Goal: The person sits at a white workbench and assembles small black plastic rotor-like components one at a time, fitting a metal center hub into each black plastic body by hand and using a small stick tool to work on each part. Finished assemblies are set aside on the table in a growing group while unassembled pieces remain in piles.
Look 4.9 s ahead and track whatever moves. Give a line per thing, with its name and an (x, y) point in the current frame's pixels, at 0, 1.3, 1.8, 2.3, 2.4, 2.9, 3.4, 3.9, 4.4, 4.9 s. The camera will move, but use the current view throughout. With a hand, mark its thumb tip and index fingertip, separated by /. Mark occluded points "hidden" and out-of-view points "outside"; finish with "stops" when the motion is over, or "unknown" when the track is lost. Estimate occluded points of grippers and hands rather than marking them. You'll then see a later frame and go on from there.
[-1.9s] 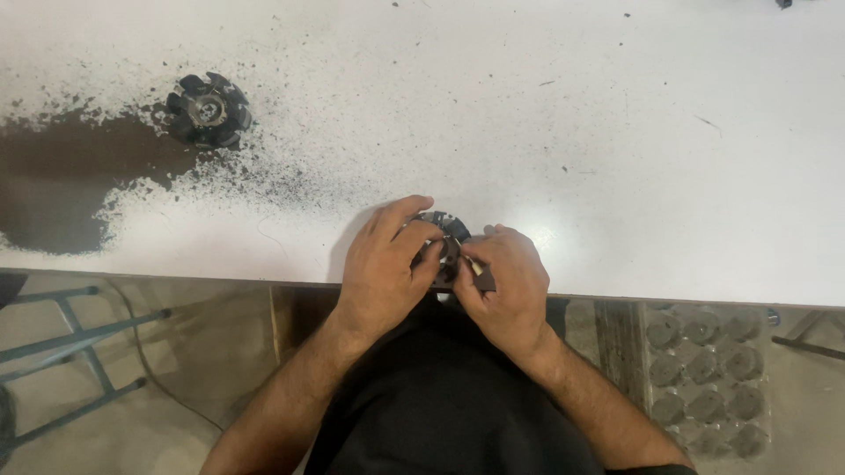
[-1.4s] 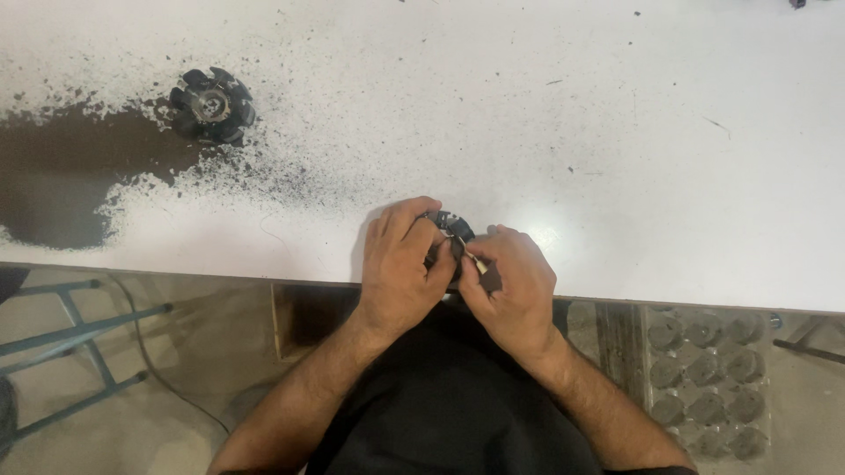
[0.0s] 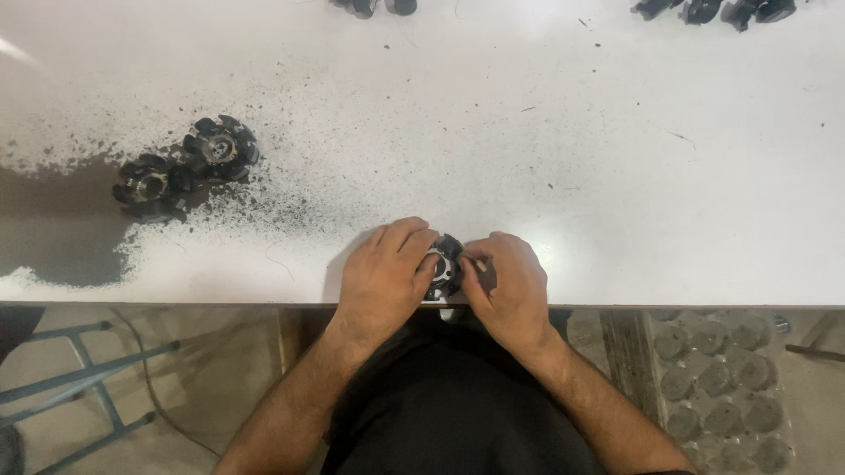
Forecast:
black rotor with metal hub: (437, 267) (437, 277) (483, 250) (532, 225) (530, 224) (565, 220) stops
black rotor with metal hub: (220, 149) (220, 149) (220, 149) (339, 198) (364, 203) (449, 268) (448, 270) (451, 272) (446, 273) (446, 277)
small stick-like blade tool: (475, 263) (453, 292) (500, 263) (515, 261) (519, 260) (523, 268) (485, 288) (481, 287) (477, 290) (487, 285)
left hand: (433, 258)/(429, 236) (419, 279)/(415, 272) (315, 188)/(257, 149) (342, 250)/(303, 142) (379, 245)/(348, 152) (470, 294)/(464, 267) (450, 274)/(446, 260) (456, 270)/(451, 265) (449, 276)/(443, 275) (443, 269)/(439, 253)
right hand: (463, 260)/(469, 248) (446, 290)/(449, 283) (490, 258)/(496, 251) (511, 266)/(518, 261) (511, 262)/(518, 257) (520, 279)/(530, 271) (475, 286)/(479, 274) (473, 284)/(475, 276) (470, 287)/(471, 277) (478, 281)/(484, 271)

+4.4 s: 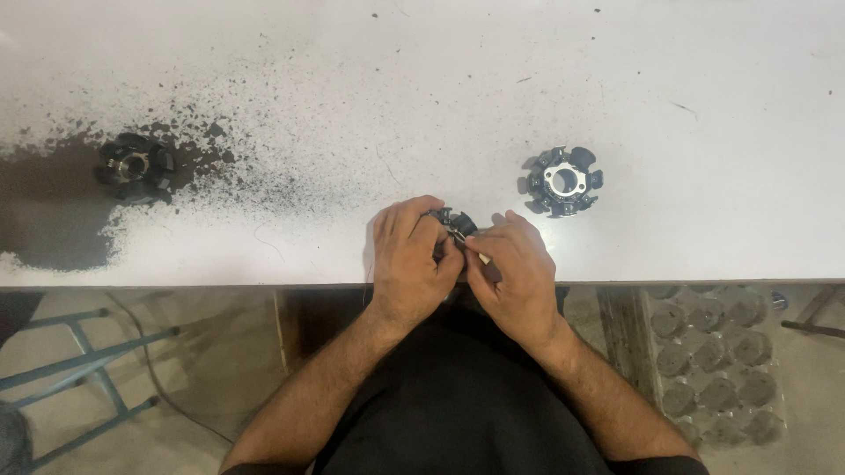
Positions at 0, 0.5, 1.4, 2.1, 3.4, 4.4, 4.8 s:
black rotor with metal hub: (445, 240) (446, 245) (449, 250) (450, 252) (566, 202) (583, 206) (583, 206)
black rotor with metal hub: (135, 166) (135, 166) (135, 166) (135, 166) (334, 169) (453, 252) (453, 253)
small stick-like blade tool: (477, 253) (487, 248) (474, 255) (470, 261) (594, 198) (488, 273) (484, 266)
left hand: (448, 241)/(442, 240) (441, 234)/(437, 217) (437, 239)/(436, 225) (436, 244)/(434, 234) (355, 204)/(305, 113) (454, 252)/(450, 239) (458, 259)/(455, 248)
right hand: (470, 251)/(470, 240) (477, 245)/(483, 234) (463, 260)/(468, 242) (460, 257)/(463, 247) (584, 200)/(596, 191) (477, 266)/(483, 255) (475, 263)/(480, 253)

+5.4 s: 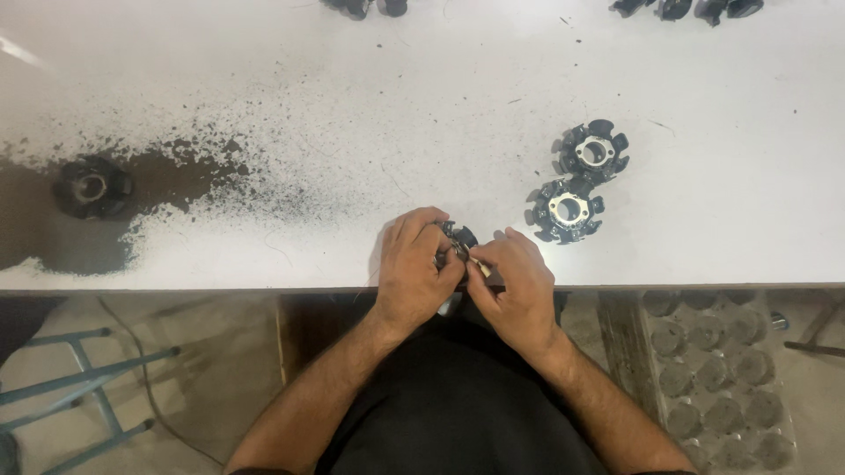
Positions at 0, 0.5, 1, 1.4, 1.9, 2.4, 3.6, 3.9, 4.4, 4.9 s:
black rotor with metal hub: (448, 252) (446, 253) (444, 257) (453, 261) (452, 261) (461, 254) (559, 185) stops
black rotor with metal hub: (92, 187) (92, 187) (92, 187) (92, 187) (92, 187) (92, 187) (445, 246) stops
left hand: (453, 250)/(446, 250) (448, 250)/(443, 248) (435, 247)/(437, 236) (443, 246)/(441, 229) (436, 257)/(432, 244) (433, 250)/(423, 236) (452, 256)/(442, 238) (446, 248)/(440, 236) (451, 244)/(444, 242) (446, 245)/(440, 244)

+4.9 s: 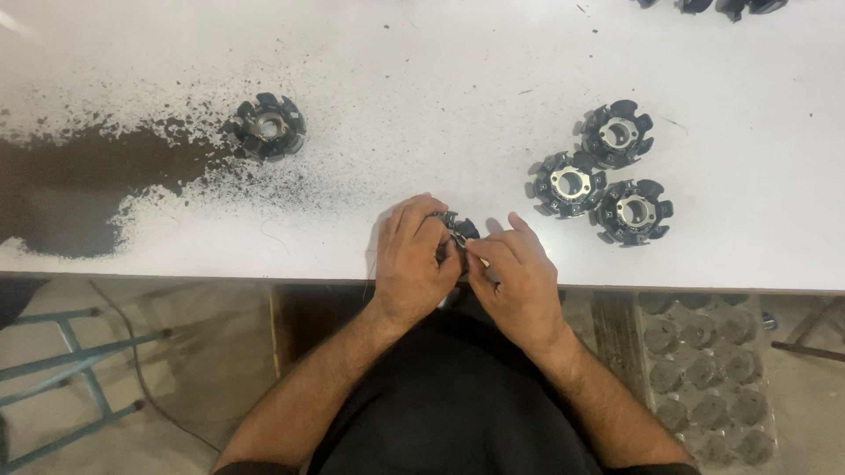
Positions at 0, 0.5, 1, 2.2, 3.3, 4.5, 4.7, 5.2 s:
black rotor with metal hub: (449, 243) (445, 244) (445, 246) (456, 252) (455, 250) (506, 175) stops
black rotor with metal hub: (269, 125) (269, 125) (269, 125) (269, 125) (269, 125) (414, 233) (434, 258) (447, 248)
small stick-like blade tool: (478, 257) (470, 255) (472, 254) (482, 258) (476, 259) (500, 235) (501, 245) (474, 254)
left hand: (450, 243)/(444, 242) (452, 244)/(443, 241) (452, 244)/(445, 235) (444, 237)/(443, 225) (439, 242)/(439, 231) (433, 254)/(413, 164) (453, 291)/(450, 197) (440, 240)/(435, 227)
right hand: (471, 257)/(472, 243) (465, 256)/(462, 241) (468, 257)/(467, 241) (473, 259)/(479, 247) (468, 256)/(473, 247) (502, 244)/(510, 234) (507, 252)/(515, 240) (466, 254)/(472, 238)

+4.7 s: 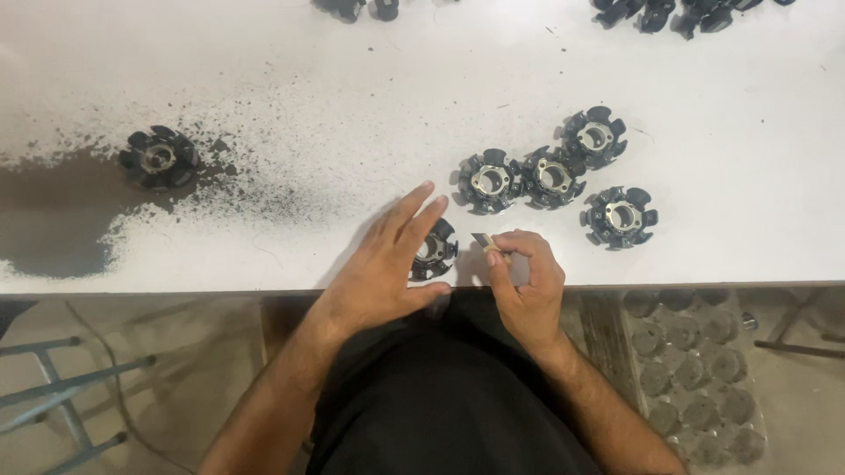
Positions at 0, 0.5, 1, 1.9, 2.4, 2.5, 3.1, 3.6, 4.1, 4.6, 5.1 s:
black rotor with metal hub: (426, 248) (430, 246) (428, 246) (428, 246) (428, 248) (429, 249) (425, 250) (431, 255) (430, 254) (451, 251) (529, 206)
black rotor with metal hub: (158, 158) (158, 158) (158, 158) (158, 158) (158, 158) (158, 158) (158, 158) (158, 158) (158, 158) (158, 158) (222, 153)
small stick-like blade tool: (488, 245) (463, 255) (459, 250) (450, 254) (451, 258) (451, 259) (465, 251) (458, 262) (452, 262) (469, 247) (548, 210)
left hand: (445, 291)/(439, 200) (431, 244)/(425, 231) (429, 250)/(427, 242) (427, 245)/(421, 246) (426, 248)/(420, 249) (429, 250)/(420, 250) (417, 236)/(413, 226) (421, 242)/(418, 231) (413, 252)/(412, 236) (419, 276)/(418, 266) (261, 178)/(184, 154)
right hand: (494, 252)/(501, 240) (456, 256)/(461, 240) (452, 254)/(453, 240) (447, 256)/(447, 245) (445, 259)/(446, 247) (446, 256)/(447, 246) (453, 247)/(459, 240) (450, 264)/(452, 251) (446, 264)/(448, 251) (466, 249)/(467, 240) (538, 209)/(546, 202)

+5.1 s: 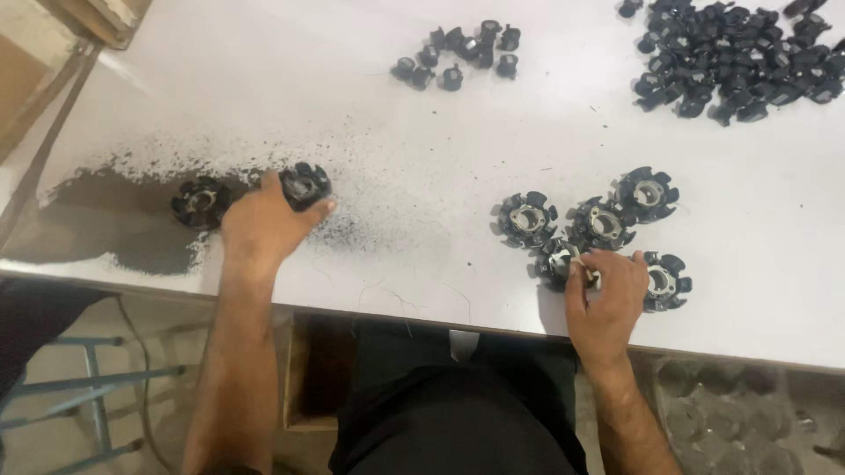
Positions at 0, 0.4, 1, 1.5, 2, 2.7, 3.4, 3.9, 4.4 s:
black rotor with metal hub: (304, 187) (437, 241) (479, 291) (479, 291) (479, 291) (477, 289) (465, 292) stops
small stick-like blade tool: (585, 268) (508, 289) (560, 289) (568, 291) (568, 291) (509, 289) (495, 301) stops
left hand: (329, 211)/(269, 185) (429, 277)/(425, 201) (501, 265)/(530, 237) (513, 236)/(526, 232) (488, 227)/(487, 230) (478, 291)/(474, 272) (466, 292)/(462, 275) (463, 296)/(465, 285) (465, 288)/(460, 286)
right hand: (575, 266)/(584, 260) (509, 296)/(517, 288) (559, 295)/(568, 286) (562, 297)/(575, 289) (563, 295)/(574, 288) (508, 296)/(517, 284) (486, 304)/(494, 289) (483, 297)/(488, 285) (484, 294)/(489, 284)

